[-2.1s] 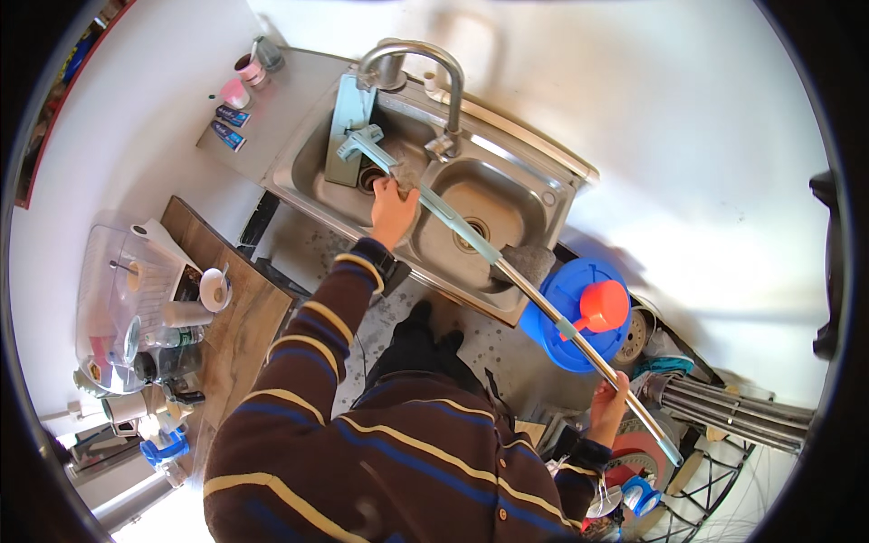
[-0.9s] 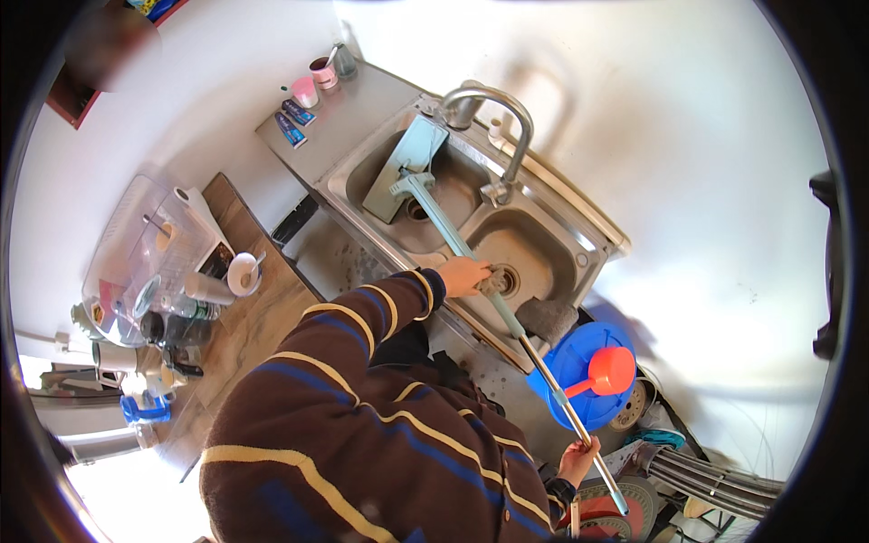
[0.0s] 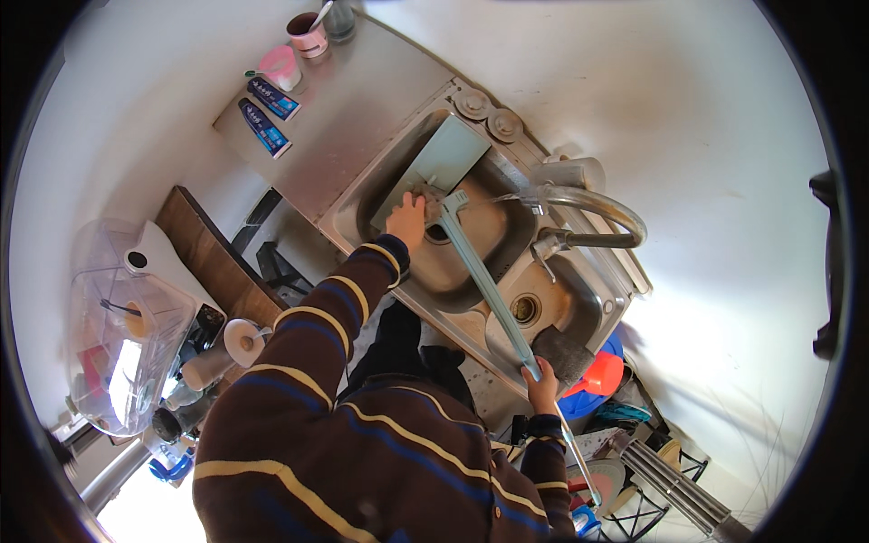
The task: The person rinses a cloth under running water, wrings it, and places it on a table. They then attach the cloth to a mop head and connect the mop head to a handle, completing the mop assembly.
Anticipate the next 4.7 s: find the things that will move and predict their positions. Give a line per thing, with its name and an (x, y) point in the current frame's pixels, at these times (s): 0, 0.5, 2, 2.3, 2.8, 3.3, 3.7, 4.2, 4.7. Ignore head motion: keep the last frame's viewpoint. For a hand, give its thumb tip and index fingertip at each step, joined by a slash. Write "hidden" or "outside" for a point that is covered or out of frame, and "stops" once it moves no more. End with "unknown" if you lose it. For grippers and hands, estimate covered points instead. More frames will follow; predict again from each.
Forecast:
light blue flat mop: (500, 310) (501, 309) (511, 319) (512, 318) (513, 322) (515, 326) (516, 325) (508, 309) (491, 283)
gray-brown cloth: (426, 202) (449, 208) (466, 195) (472, 185) (471, 174) (499, 182) (468, 197) (489, 208) (501, 230)
left hand: (417, 221)/(416, 202) (443, 218)/(447, 199) (459, 205)/(463, 184) (467, 200)/(475, 182) (466, 181)/(465, 168) (488, 205)/(502, 198) (465, 225)/(478, 221) (491, 220)/(494, 200) (501, 228)/(499, 203)
right hand: (524, 369)/(536, 357) (526, 375)/(540, 363) (518, 400)/(531, 391) (517, 400)/(531, 391) (524, 400)/(536, 389) (532, 403)/(545, 393) (539, 394)/(551, 383) (532, 377)/(545, 366) (524, 318)/(536, 290)

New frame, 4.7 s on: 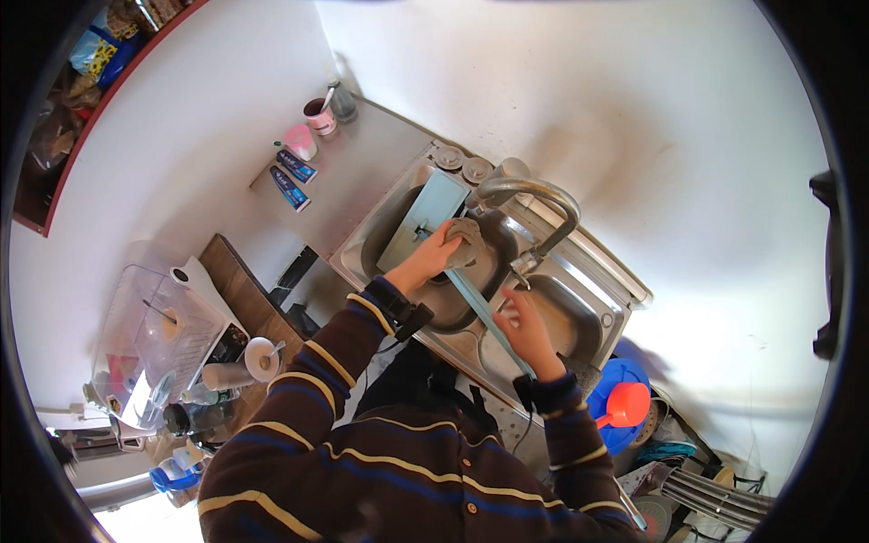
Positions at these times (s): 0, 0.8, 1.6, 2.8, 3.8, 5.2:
gray-brown cloth: (464, 242) (454, 248) hidden (479, 259) (474, 252) (478, 251)
left hand: (461, 238)/(461, 222) (446, 216)/(452, 222) (473, 238)/(485, 243) (479, 239)/(486, 250) (476, 237)/(487, 246) (466, 226)/(475, 236)
right hand: (496, 318)/(506, 292) (468, 218)/(468, 220) (460, 229)/(467, 241) (489, 222)/(488, 235) (475, 228)/(486, 237) (489, 233)/(494, 238)

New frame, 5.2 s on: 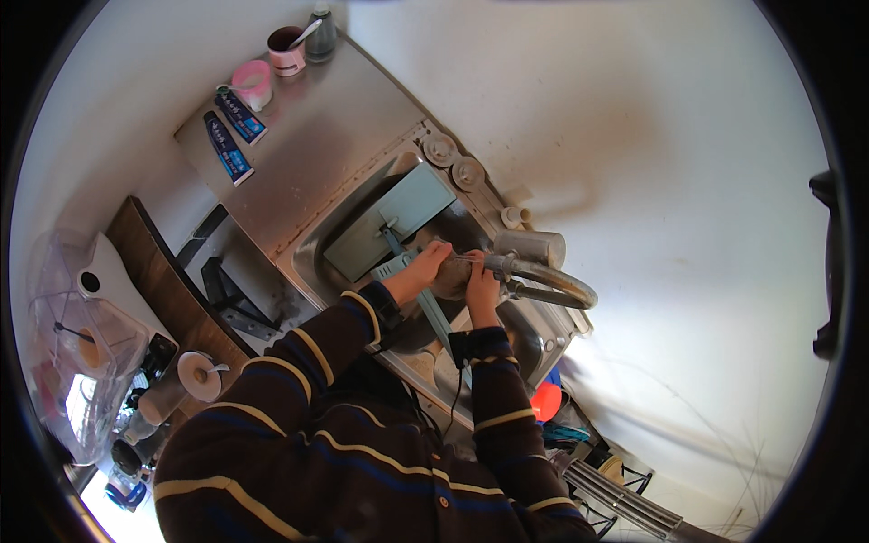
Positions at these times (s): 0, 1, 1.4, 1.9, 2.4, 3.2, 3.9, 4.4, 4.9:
left hand: (447, 245)/(452, 255) (442, 242)/(463, 254) (446, 250)/(457, 255) (449, 250)/(444, 239) (448, 258)/(452, 247) (426, 259)/(428, 237) (430, 247)/(442, 251) (433, 245)/(441, 253) (437, 254)/(443, 265)
right hand: (470, 257)/(470, 257) (432, 264)/(452, 246) (445, 249)/(449, 250) (470, 267)/(465, 267) (471, 275)/(467, 271) (471, 263)/(477, 251) (433, 270)/(440, 262) (454, 253)/(460, 257) (452, 245)/(454, 259)

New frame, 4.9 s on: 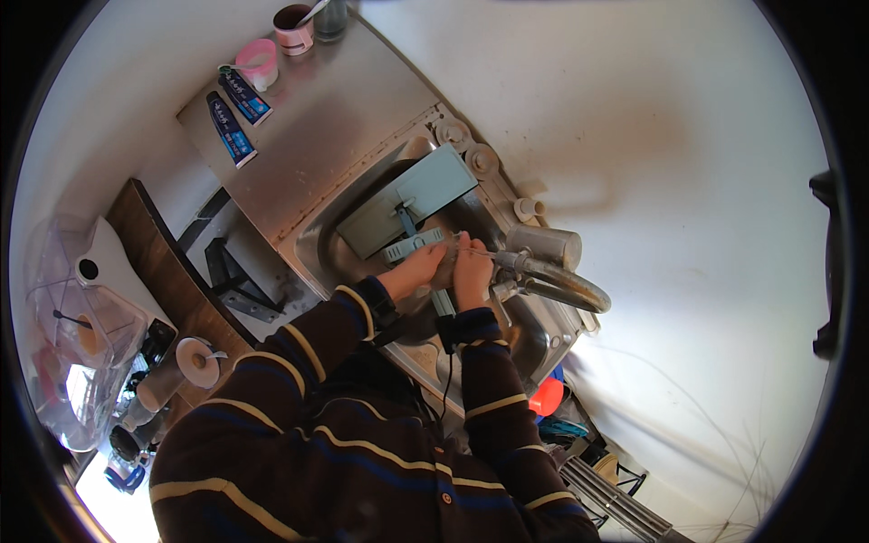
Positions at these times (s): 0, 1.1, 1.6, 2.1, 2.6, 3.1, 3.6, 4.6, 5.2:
gray-brown cloth: (447, 265) (463, 267) (453, 258) (439, 252) (433, 254) (437, 259) (440, 260) (446, 263) (426, 263)
left hand: (446, 244)/(451, 255) (448, 228)/(458, 238) (459, 240)/(460, 253) (451, 241)/(457, 258) (437, 236)/(453, 252) (457, 264)/(453, 267) (446, 268)/(441, 259) (452, 251)/(464, 275) (456, 256)/(454, 266)
right hand: (461, 235)/(463, 249) (496, 306)/(492, 296) (504, 260)/(504, 248) (474, 247)/(461, 236) (475, 248)/(465, 226) (460, 220)/(453, 225) (451, 216)/(448, 220) (493, 248)/(465, 229) (458, 233)/(458, 222)

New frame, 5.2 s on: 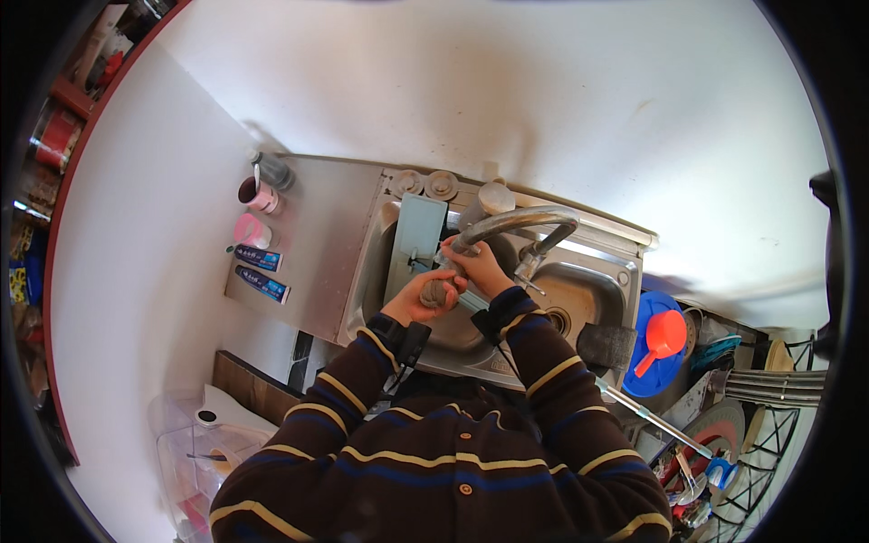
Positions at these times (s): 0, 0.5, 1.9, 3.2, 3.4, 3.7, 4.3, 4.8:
gray-brown cloth: (437, 289) (452, 275) (495, 316) (480, 319) (486, 334) (525, 375) (591, 452) (632, 506)
left hand: (452, 269)/(457, 277) (466, 291)/(458, 294) (497, 311)/(503, 321) (494, 339)/(481, 332) (484, 348)/(482, 344) (505, 374)/(516, 369) (580, 447)/(589, 428) (631, 477)/(628, 466)
right hand: (446, 252)/(445, 244) (443, 251)/(450, 248) (487, 282)/(482, 275) (479, 286)/(471, 299) (519, 301)/(505, 309) (581, 370)/(564, 369) (599, 463)/(615, 453) (637, 528)/(644, 529)

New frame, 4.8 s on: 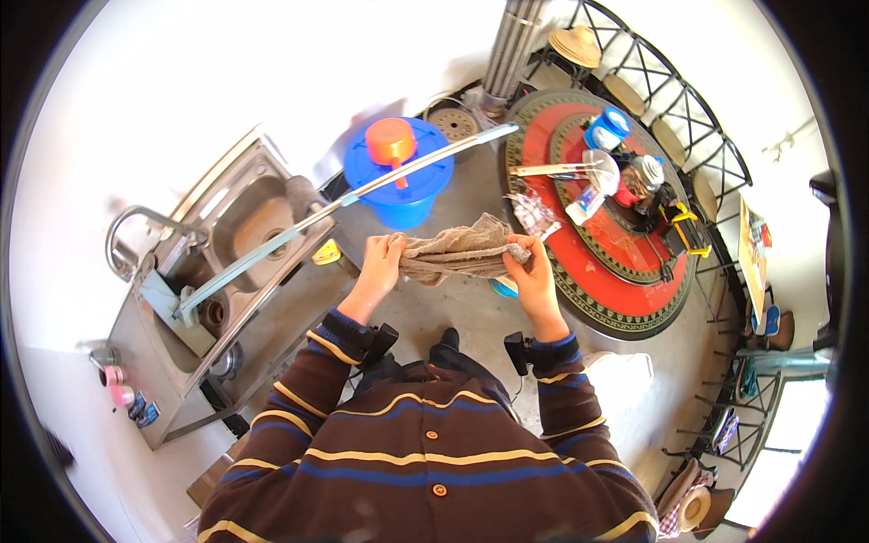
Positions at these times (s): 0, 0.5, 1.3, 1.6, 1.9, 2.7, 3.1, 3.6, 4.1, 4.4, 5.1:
light blue flat mop: (285, 238) (285, 238) (285, 238) (285, 238) (285, 238) (285, 238) (285, 238) (285, 238) (285, 238) (285, 238) (281, 256)
gray-brown cloth: (458, 252) (558, 271) (573, 233) (605, 230) (635, 242) (638, 269) (598, 287) (579, 282) (583, 277) hidden hidden
left hand: (403, 241)/(402, 239) (540, 242)/(555, 259) (579, 216)/(575, 230) (597, 221)/(588, 199) (582, 226)/(588, 210) (585, 259)/(593, 252) (562, 269)/(569, 260) (563, 291)/(566, 278) (392, 305)/(397, 304) (294, 365)/(291, 359) (250, 316)/(250, 315)
right hand: (501, 257)/(512, 247) (555, 256)/(535, 254) (564, 260)/(582, 233) (612, 266)/(617, 260) (650, 275)/(654, 267) (644, 319)/(647, 314) (604, 320)/(611, 311) (578, 317)/(587, 301) (525, 252)/(525, 259) (385, 220)/(382, 214) (358, 218)/(369, 205)

